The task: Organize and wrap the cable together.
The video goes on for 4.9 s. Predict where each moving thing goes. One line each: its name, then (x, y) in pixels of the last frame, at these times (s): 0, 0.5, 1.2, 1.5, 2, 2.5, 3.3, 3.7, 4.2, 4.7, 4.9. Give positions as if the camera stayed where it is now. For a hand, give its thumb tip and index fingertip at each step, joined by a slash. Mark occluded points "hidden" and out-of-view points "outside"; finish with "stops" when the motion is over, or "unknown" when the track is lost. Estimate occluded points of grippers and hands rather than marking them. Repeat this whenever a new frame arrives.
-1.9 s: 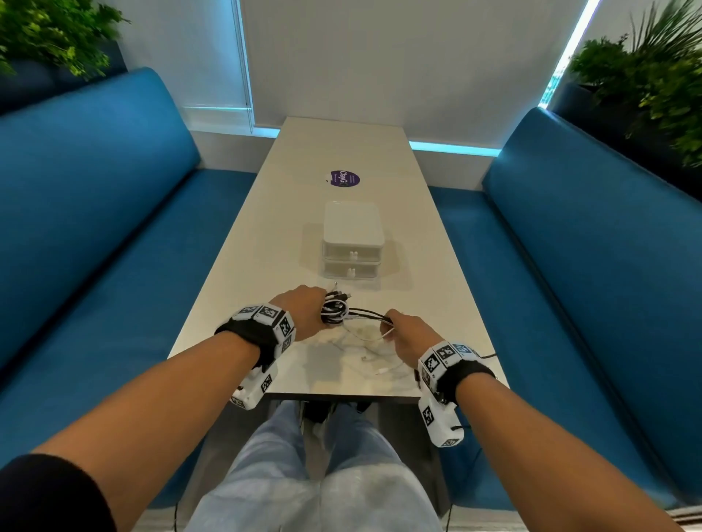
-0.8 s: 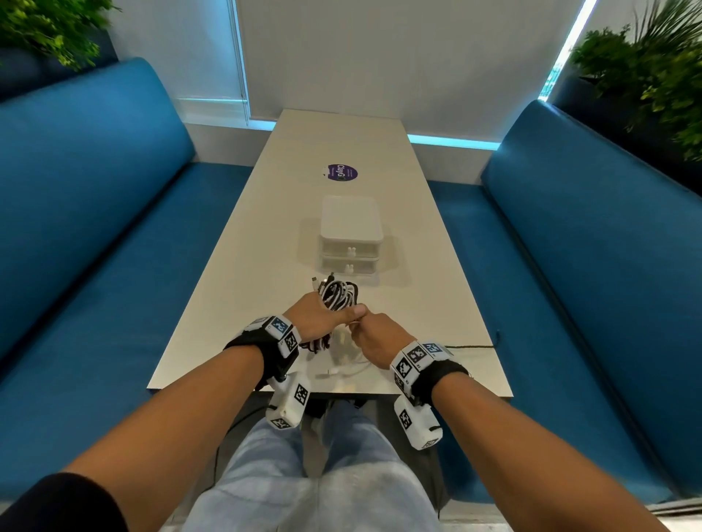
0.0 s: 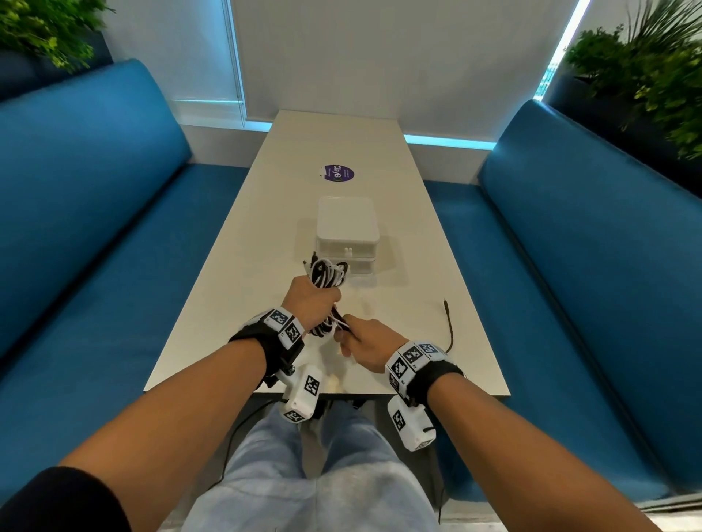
black and white cable bundle: (326, 286) (326, 285) (351, 318) (346, 323) (340, 318) (320, 305) (338, 310) (340, 303) (341, 305) (350, 326) (350, 330)
left hand: (334, 299)/(330, 298) (332, 298)/(330, 302) (341, 350)/(345, 318) (341, 348)/(337, 329) (327, 337)/(324, 314) (317, 327)/(309, 319) (344, 330)/(341, 331) (347, 325)/(342, 320) (346, 324)/(339, 328) (344, 350)/(344, 343) (346, 343)/(342, 328)
right hand: (340, 333)/(342, 341) (338, 342)/(345, 350) (353, 350)/(360, 352) (347, 342)/(361, 347) (356, 324)/(360, 310) (366, 341)/(360, 344) (354, 334)/(345, 341) (349, 340)/(339, 328) (344, 348)/(344, 358) (354, 346)/(362, 349) (365, 349)/(368, 348)

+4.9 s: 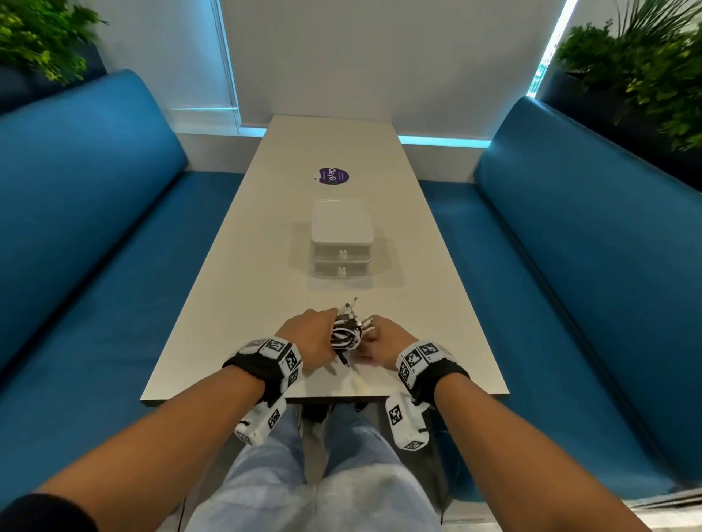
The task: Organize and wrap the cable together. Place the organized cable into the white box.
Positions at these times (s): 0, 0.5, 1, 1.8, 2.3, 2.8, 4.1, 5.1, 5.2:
black and white cable bundle: (346, 332) (346, 353) (352, 354) (340, 332) (328, 345) (338, 347) (340, 321) (335, 248) (335, 249)
left hand: (342, 346)/(337, 331) (336, 343)/(348, 330) (342, 338)/(348, 324) (334, 342)/(327, 335) (324, 365)/(329, 340) (321, 350)/(325, 331) (321, 324)/(325, 328) (324, 300)/(329, 303) (326, 300)/(328, 305)
right hand: (361, 351)/(364, 350) (331, 352)/(342, 312) (333, 376)/(345, 357) (341, 348)/(345, 330) (326, 358)/(342, 339) (328, 371)/(342, 341) (349, 321)/(349, 313) (352, 264)/(345, 252) (351, 267)/(346, 257)

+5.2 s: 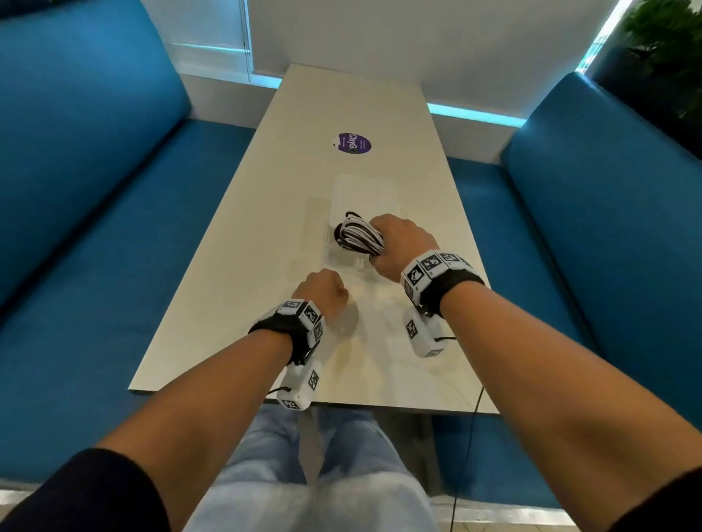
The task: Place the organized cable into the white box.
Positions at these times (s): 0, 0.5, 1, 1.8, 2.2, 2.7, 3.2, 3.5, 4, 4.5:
black and white cable bundle: (359, 235) (364, 254) (363, 255) (353, 274) (362, 316) (354, 304) (357, 302) (358, 303) (349, 305) (351, 301)
clear plastic drawer: hidden (362, 293) (357, 307) (357, 332) (358, 342) (359, 329) (367, 324) stops
left hand: (341, 290)/(342, 295) (365, 297)/(348, 311) (351, 298)/(329, 309) (329, 304)/(323, 302) (331, 317)/(323, 291) (354, 329)/(330, 296) (352, 304)/(362, 250) (351, 297)/(361, 251) (355, 285)/(361, 253) (348, 288)/(358, 249)
right hand: (375, 258)/(370, 245) (382, 276)/(378, 265) (378, 278)/(376, 267) (367, 290)/(368, 274) (392, 312)/(390, 315) (374, 312)/(379, 319) (369, 312)/(377, 315) (356, 319)/(372, 322) (356, 311)/(361, 307) (357, 305)/(363, 307)

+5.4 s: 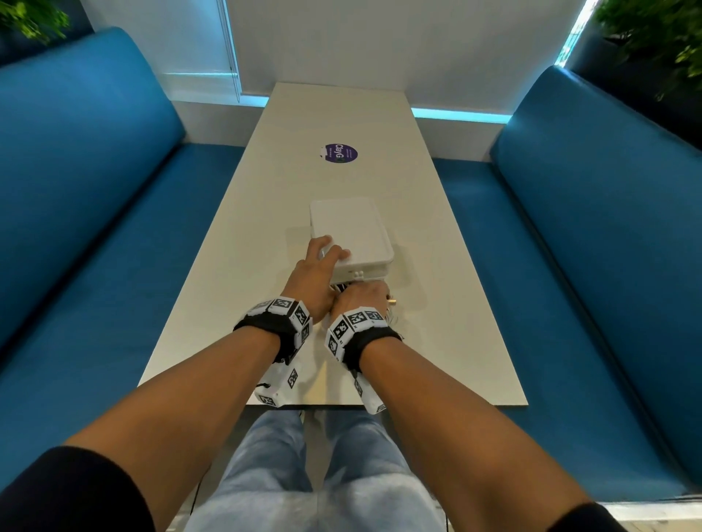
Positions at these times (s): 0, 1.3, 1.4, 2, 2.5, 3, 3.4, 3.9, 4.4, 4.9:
black and white cable bundle: (343, 290) (351, 306) (351, 308) (354, 305) (357, 303) (359, 304) (358, 303) (358, 308) (358, 306) (352, 300)
left hand: (337, 293)/(345, 258) (331, 306)/(346, 256) (332, 306)/(348, 256) (325, 309)/(347, 257) (341, 317)/(348, 257) (345, 308)/(349, 262) (345, 307)/(349, 259) (342, 299)/(349, 258) (346, 312)/(347, 262) (325, 291)/(345, 258)
right hand: (345, 301)/(353, 297) (365, 286)/(367, 297) (361, 285)/(369, 305) (351, 320)/(381, 317) (352, 314)/(385, 311) (356, 318)/(384, 306) (350, 315)/(392, 300) (367, 297)/(378, 302) (360, 291)/(389, 293) (361, 309)/(398, 287)

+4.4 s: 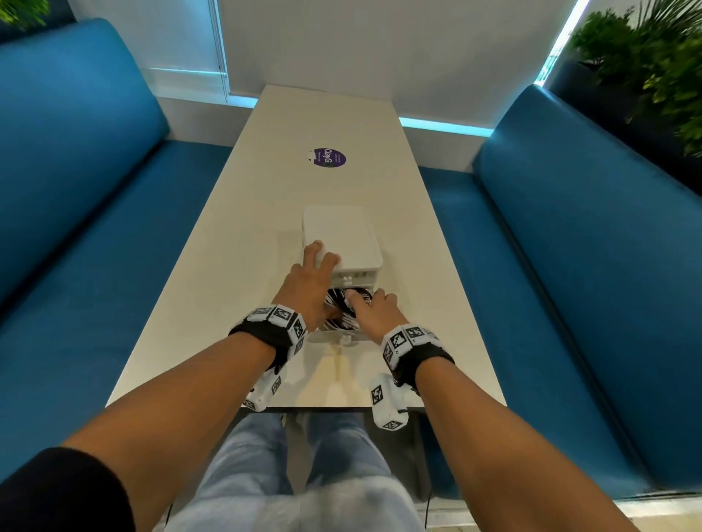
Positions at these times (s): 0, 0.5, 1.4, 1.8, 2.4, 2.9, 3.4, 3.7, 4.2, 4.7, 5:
clear plastic drawer: (343, 319) (343, 319) (342, 311) (343, 311) (346, 306) (345, 307) (346, 303) (344, 303) (341, 304) (346, 303) (343, 299)
left hand: (333, 313)/(335, 264) (312, 292)/(333, 260) (319, 275)/(338, 246) (316, 278)/(339, 247) (311, 283)/(341, 249) (309, 286)/(342, 249) (312, 282)/(339, 246) (311, 282)/(338, 248) (313, 284)/(341, 251) (319, 298)/(337, 244) (317, 292)/(307, 281)
right hand: (347, 293)/(375, 296) (347, 311)/(384, 290) (358, 287)/(370, 292) (342, 295)/(362, 309) (344, 302)/(376, 296) (343, 303)/(366, 302) (355, 292)/(371, 294) (358, 288)/(375, 292) (338, 297)/(380, 286) (357, 310)/(369, 283) (359, 302)/(368, 283)

